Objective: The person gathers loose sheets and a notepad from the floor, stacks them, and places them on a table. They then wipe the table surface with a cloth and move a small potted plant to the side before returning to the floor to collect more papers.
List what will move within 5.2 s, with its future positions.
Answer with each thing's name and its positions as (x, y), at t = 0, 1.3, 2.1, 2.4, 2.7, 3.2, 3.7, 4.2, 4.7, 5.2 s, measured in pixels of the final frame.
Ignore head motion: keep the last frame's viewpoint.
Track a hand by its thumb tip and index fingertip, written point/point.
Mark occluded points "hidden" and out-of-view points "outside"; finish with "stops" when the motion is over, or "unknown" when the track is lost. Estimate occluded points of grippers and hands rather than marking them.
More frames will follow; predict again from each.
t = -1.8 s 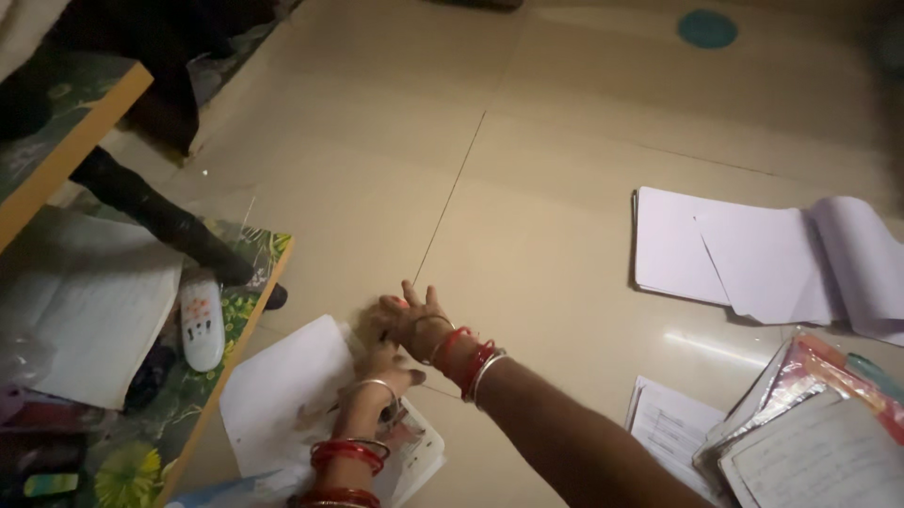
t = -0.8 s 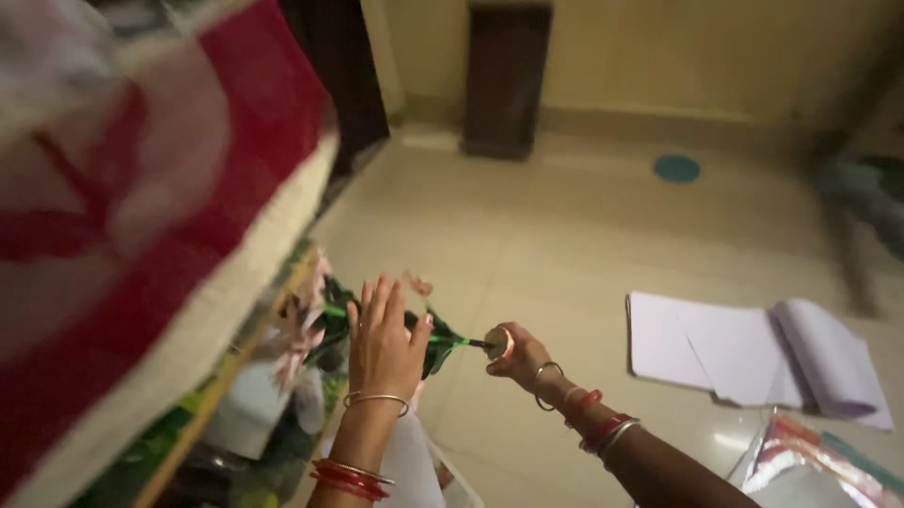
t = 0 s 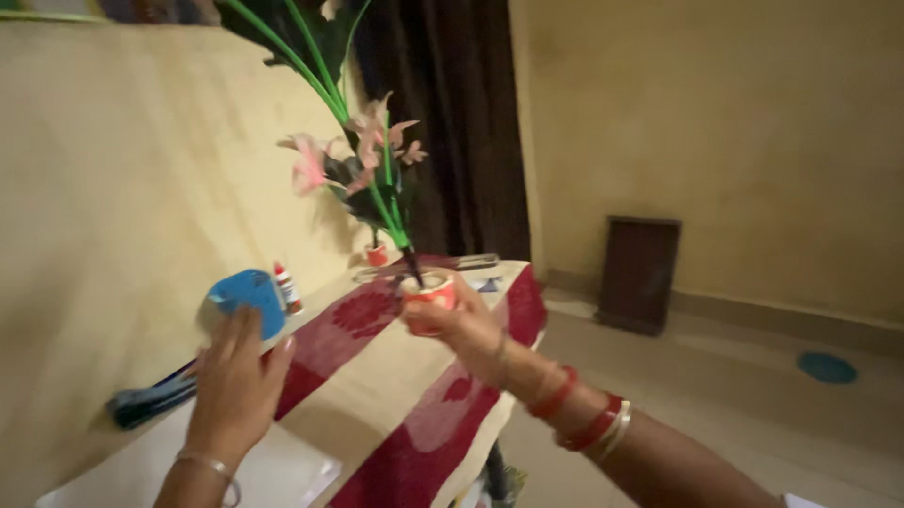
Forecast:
artificial pink lily plant in small orange pot: (370, 176) (233, 184) (21, 261) (28, 271) (38, 276) (56, 260) (16, 228) (7, 249) outside outside
stack of white paper sheets: (169, 473) (169, 473) (140, 431) (139, 432) (135, 437) (114, 440) (133, 425) (124, 404) stops
left hand: (287, 342)/(253, 308) (187, 404)/(144, 384) (101, 399)/(25, 396) (113, 383)/(24, 376) (117, 385)/(44, 378) (101, 391)/(60, 373) (95, 377)/(91, 356) (97, 377)/(66, 349) (77, 387)/(50, 356) (51, 392)/(18, 357)
right hand: (410, 306)/(410, 283) (171, 348)/(171, 301) (99, 392)/(116, 334) (102, 394)/(120, 341) (107, 398)/(124, 343) (137, 395)/(139, 347) (89, 373)/(94, 325) (86, 368)/(103, 318) (66, 382)/(82, 335) (47, 375)/(45, 354)

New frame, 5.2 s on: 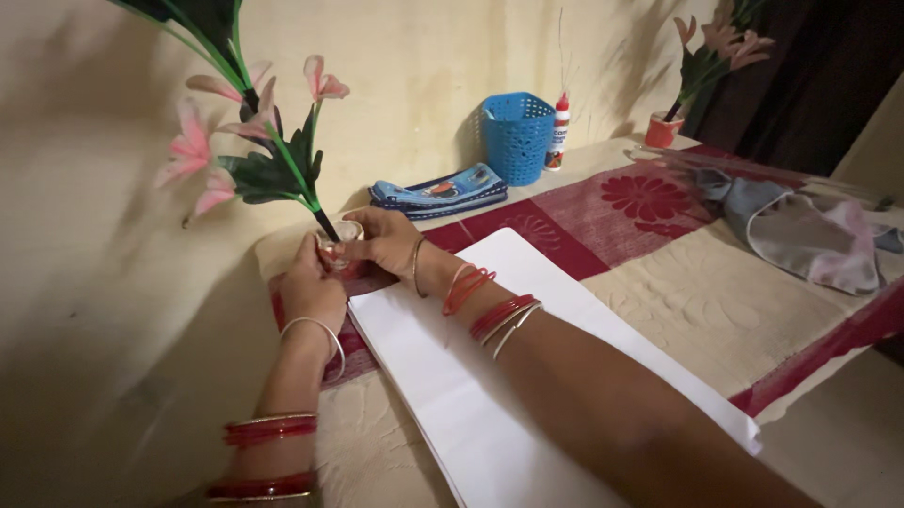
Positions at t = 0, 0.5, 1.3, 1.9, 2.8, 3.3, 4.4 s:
artificial pink lily plant in small orange pot: (268, 134) (267, 120) (254, 128) (265, 129) (237, 112) (241, 114) (252, 120)
left hand: (334, 269)/(316, 221) (346, 258)/(308, 229) (348, 254)/(294, 221) (356, 256)/(299, 220) (344, 252)/(307, 225) (341, 254)/(308, 227) (346, 256)/(295, 223)
right hand: (335, 251)/(333, 225) (336, 255)/(331, 231) (349, 249)/(347, 218) (351, 250)/(351, 216) (348, 239)/(357, 212) (349, 242)/(356, 216) (351, 245)/(353, 225)

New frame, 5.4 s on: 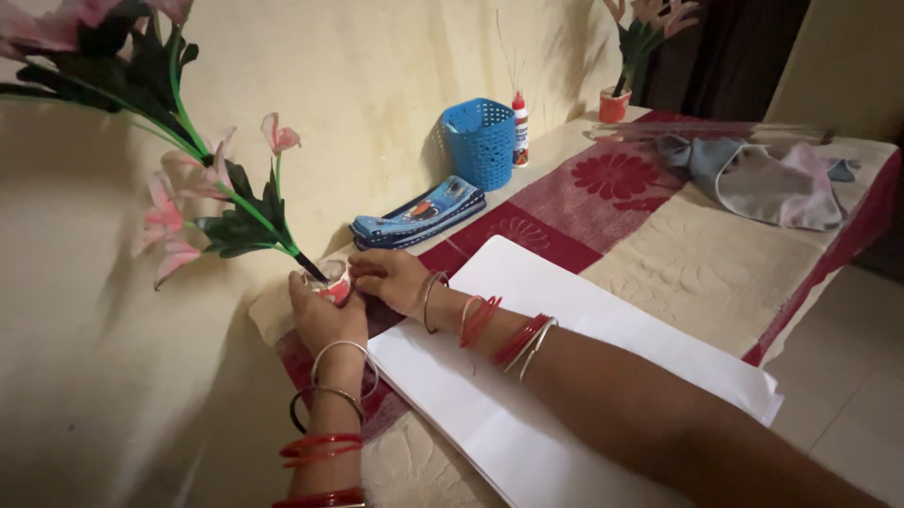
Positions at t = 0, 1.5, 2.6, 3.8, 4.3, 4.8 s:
stack of white paper sheets: (530, 395) (587, 412) outside outside outside outside
left hand: (355, 284)/(292, 268) (450, 348)/(392, 330) (474, 447)/(441, 444) outside outside outside
right hand: (359, 283)/(350, 261) (481, 323)/(462, 301) outside/(610, 483) outside outside outside

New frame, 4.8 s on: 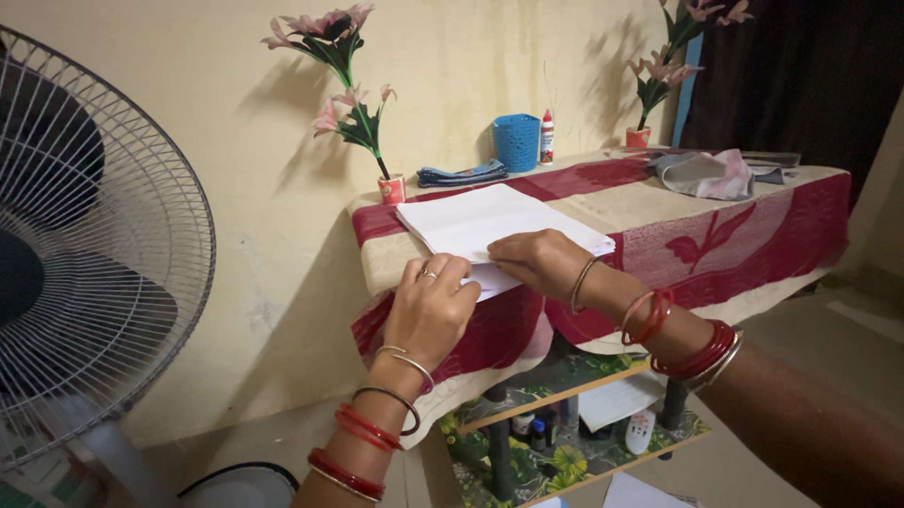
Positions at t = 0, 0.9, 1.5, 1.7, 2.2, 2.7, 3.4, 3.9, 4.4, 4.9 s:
left hand: (472, 293)/(469, 296) (471, 282)/(470, 284) (482, 302)/(478, 300) (477, 302)/(478, 298) (477, 285)/(473, 286) (472, 281)/(471, 278) (469, 274)/(471, 256) (467, 270)/(465, 265) (472, 276)/(466, 266) (470, 273)/(472, 275)

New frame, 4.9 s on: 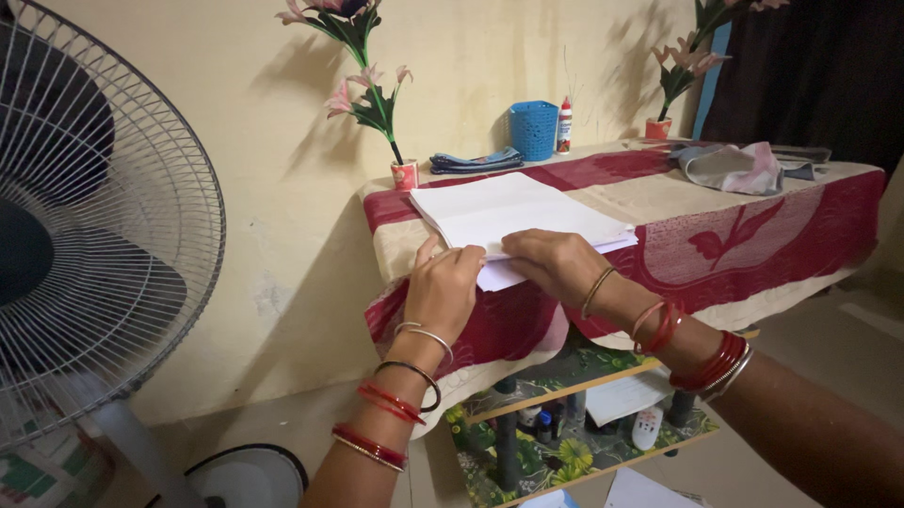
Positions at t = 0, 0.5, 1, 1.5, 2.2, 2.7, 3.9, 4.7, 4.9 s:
left hand: (479, 259)/(480, 261) (486, 256)/(482, 231) (504, 295)/(491, 280) (502, 291)/(488, 282) (501, 295)/(490, 283) (484, 292)/(484, 284) (477, 249)/(477, 243) (475, 297)/(480, 259) (476, 274)/(471, 278)
right hand: (519, 266)/(509, 248) (510, 244)/(509, 241) (511, 241)/(510, 237) (510, 243)/(509, 237) (512, 244)/(512, 239) (512, 247)/(512, 243) stops

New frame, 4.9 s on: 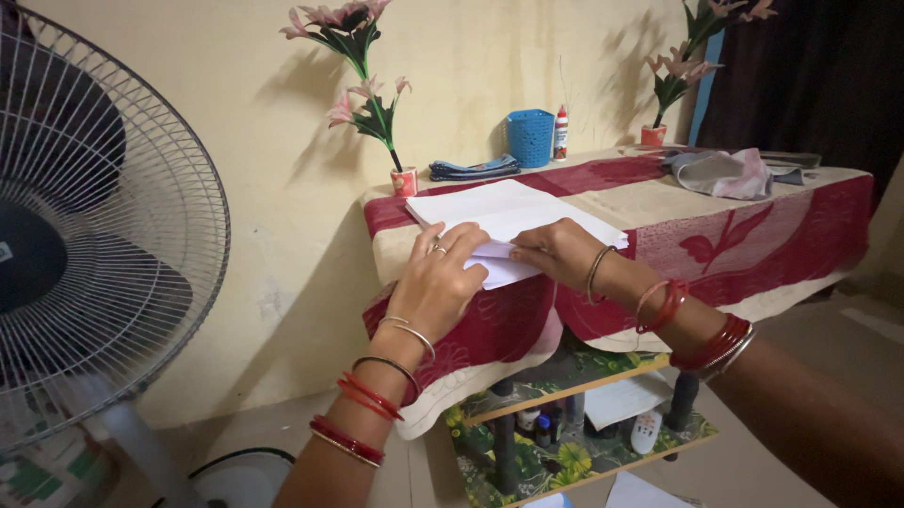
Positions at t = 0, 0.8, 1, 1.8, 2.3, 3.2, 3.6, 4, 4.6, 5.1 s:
stack of white paper sheets: (510, 219) (511, 218) (509, 220) (507, 216) (504, 216) (475, 228) (497, 252) (507, 228) (472, 181) (460, 71)
left hand: (477, 278)/(472, 282) (478, 263)/(482, 265) (482, 254)/(481, 256) (486, 286)/(483, 292) (481, 267)/(475, 277) (413, 222)/(456, 229) (453, 250)/(456, 232) (443, 237)/(434, 207) (432, 213)/(427, 197) (421, 108)/(407, 108)
right hand: (514, 256)/(516, 253) (513, 261)/(506, 249) (512, 276)/(510, 257) (528, 260)/(512, 245) (524, 262)/(515, 255) (536, 253)/(518, 241) (542, 309)/(513, 275) (563, 198)/(558, 211) (538, 181)/(534, 171) (531, 110)/(535, 101)

